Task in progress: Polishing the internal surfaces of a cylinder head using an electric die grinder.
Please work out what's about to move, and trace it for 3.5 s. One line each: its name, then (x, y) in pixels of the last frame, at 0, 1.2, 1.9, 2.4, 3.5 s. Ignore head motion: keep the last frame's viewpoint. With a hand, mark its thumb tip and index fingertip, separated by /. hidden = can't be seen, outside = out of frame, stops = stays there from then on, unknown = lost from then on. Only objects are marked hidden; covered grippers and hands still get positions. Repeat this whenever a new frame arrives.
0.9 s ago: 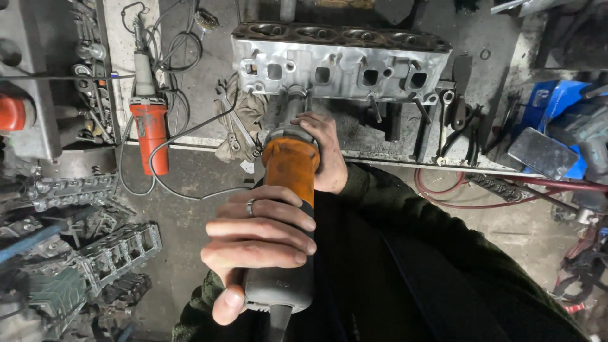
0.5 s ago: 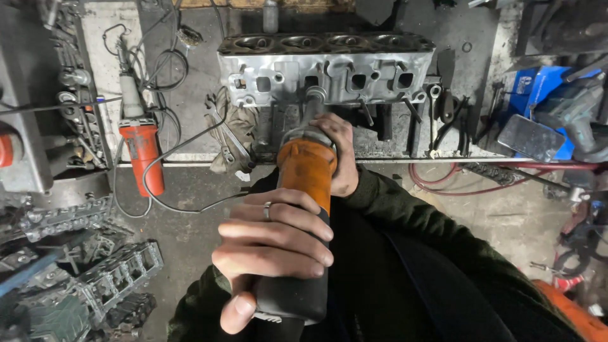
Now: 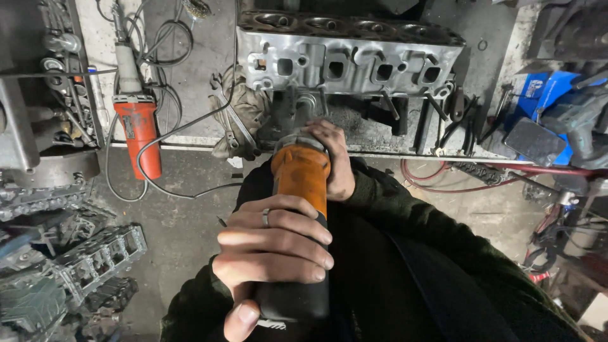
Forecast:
orange and black electric die grinder: (300, 188) (282, 194) (262, 180) (269, 168) (294, 186)
left hand: (251, 311)/(315, 264) (180, 331)/(280, 282) (173, 318)/(261, 264) (176, 321)/(275, 261) outside/(310, 299)
right hand: (299, 178)/(314, 132) (293, 178)/(306, 132) (275, 174)/(284, 130) (276, 156)/(291, 116) (295, 179)/(315, 132)

